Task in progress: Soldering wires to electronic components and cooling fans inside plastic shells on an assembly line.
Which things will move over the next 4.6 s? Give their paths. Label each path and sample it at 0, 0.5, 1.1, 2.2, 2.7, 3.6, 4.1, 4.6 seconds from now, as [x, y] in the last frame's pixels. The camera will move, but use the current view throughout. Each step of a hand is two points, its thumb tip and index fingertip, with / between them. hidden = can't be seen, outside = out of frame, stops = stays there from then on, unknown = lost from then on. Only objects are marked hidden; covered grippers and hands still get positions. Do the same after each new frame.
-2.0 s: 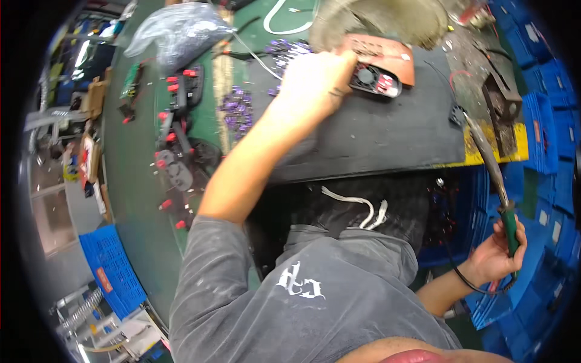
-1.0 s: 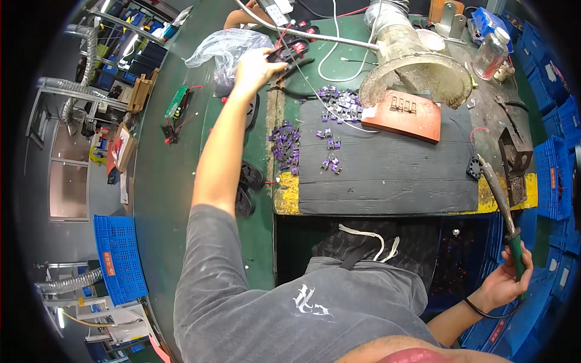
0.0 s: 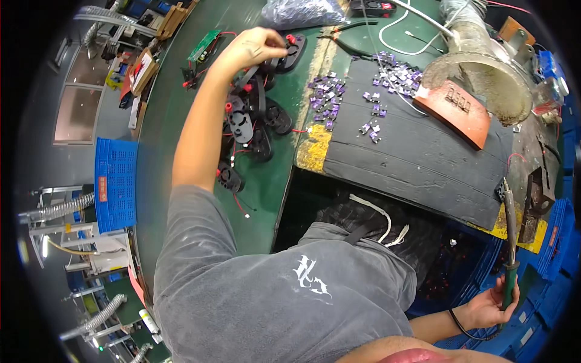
green-handled soldering iron: [511, 247] [514, 250] [504, 277] [508, 265] [500, 291] [505, 272] [488, 321] [494, 311]
black oval plastic shell with fan: hidden [248, 80] [234, 52] [459, 133] stops
thin silver solder wire: [379, 60] [379, 60] [379, 60] [379, 60] [377, 61] [411, 207] [409, 233] [445, 102]
left hand: [287, 52]/[282, 43] [253, 79]/[239, 63] [220, 47]/[230, 51] [448, 127]/[449, 101] [404, 107]/[413, 102] [396, 218]/[386, 211] [394, 317]/[395, 310] [446, 148]/[453, 145]
right hand: [514, 304]/[515, 285] [516, 306]/[519, 284] [496, 333]/[503, 311] [508, 322]/[511, 303] [481, 348]/[491, 329] [487, 332]/[495, 314] [458, 359]/[471, 347] [471, 362]/[481, 347]

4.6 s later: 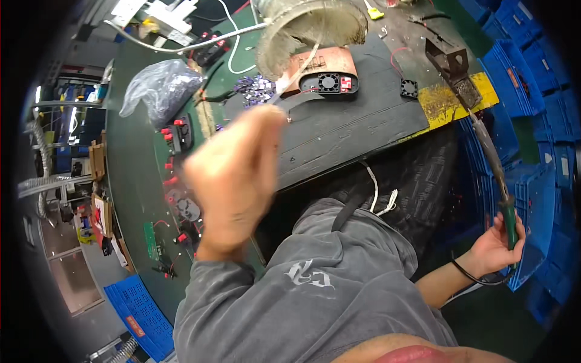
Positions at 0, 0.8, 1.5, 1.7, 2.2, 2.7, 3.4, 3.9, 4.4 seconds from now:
green-handled soldering iron: [501, 184] [478, 137] [464, 83] [470, 71] [480, 76] [502, 88] [444, 138] [424, 136] [407, 128]
thin silver solder wire: [292, 80] [158, 202] [115, 185] [125, 179] [162, 193] [137, 144] [235, 118] [243, 108] [247, 109]
left hand: [273, 125]/[272, 120] [90, 158]/[94, 154] [140, 277]/[141, 279] [153, 281]/[152, 282] [118, 288]/[117, 282] [86, 126]/[85, 112] [312, 95]/[324, 83] [311, 88]/[327, 82] [310, 90]/[327, 83]
right hand: [522, 241]/[518, 222] [524, 196]/[514, 176] [518, 126]/[502, 111] [525, 116]/[509, 100] [531, 131]/[518, 108] [541, 156]/[532, 131] [498, 195]/[478, 169] [472, 185]/[453, 159] [455, 165]/[435, 147]

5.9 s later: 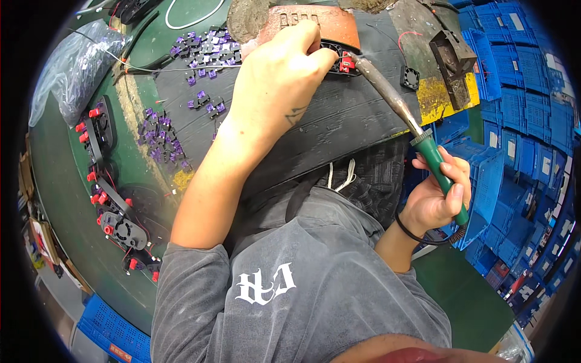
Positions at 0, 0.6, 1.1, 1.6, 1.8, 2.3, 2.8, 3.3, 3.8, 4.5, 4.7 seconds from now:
green-handled soldering iron: [414, 128] [419, 130] [418, 129] [416, 127] [420, 128] [428, 136] [419, 136] stops
thin silver solder wire: [186, 69] [187, 67] [188, 66] [189, 68] [190, 67] [194, 66] [196, 65] stops
right hand: [461, 186]/[440, 161] [463, 191]/[444, 165] [463, 193]/[445, 165] [462, 189]/[443, 163] [465, 190]/[446, 164] [469, 202]/[452, 174] [464, 197]/[444, 170] [461, 195]/[441, 167] [461, 194]/[441, 167] [467, 201]/[447, 174] [464, 201]/[444, 174]

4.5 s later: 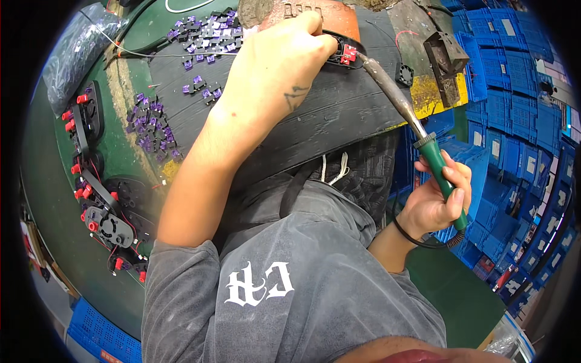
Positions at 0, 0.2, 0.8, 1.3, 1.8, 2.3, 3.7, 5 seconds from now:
thin silver solder wire: [186, 55] [188, 55] [191, 55] [192, 55] [193, 55] [196, 55] [200, 52] [198, 46]
left hand: [314, 52]/[325, 47] [317, 52]/[328, 47] [321, 51]/[325, 48] [324, 47]/[325, 44] [326, 48]/[325, 45] [327, 49]/[328, 45] [328, 47]/[336, 41] [329, 39]/[344, 28]

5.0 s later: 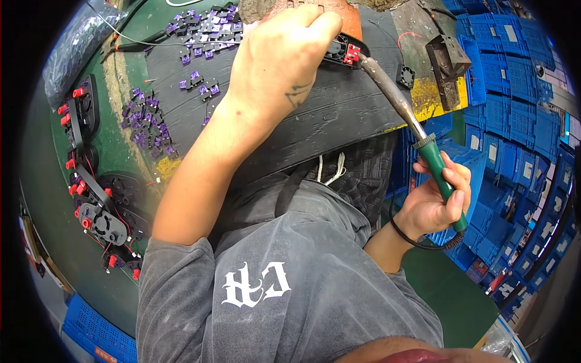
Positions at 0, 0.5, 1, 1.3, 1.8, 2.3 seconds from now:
green-handled soldering iron: [418, 131] [413, 130] [420, 134] [430, 143] [441, 162] [442, 158]
black oval plastic shell with fan: [335, 51] [335, 51] [335, 51] [344, 49] [328, 45] [356, 81]
left hand: [328, 37]/[343, 26] [334, 37]/[342, 29] [333, 35]/[339, 24] [318, 58]/[324, 41] [282, 56]/[308, 18] [309, 105]/[322, 45]
right hand: [463, 193]/[442, 167] [460, 190]/[438, 164] [463, 197]/[443, 170] [464, 201]/[452, 175] [460, 209]/[454, 191] [459, 204]/[455, 186]

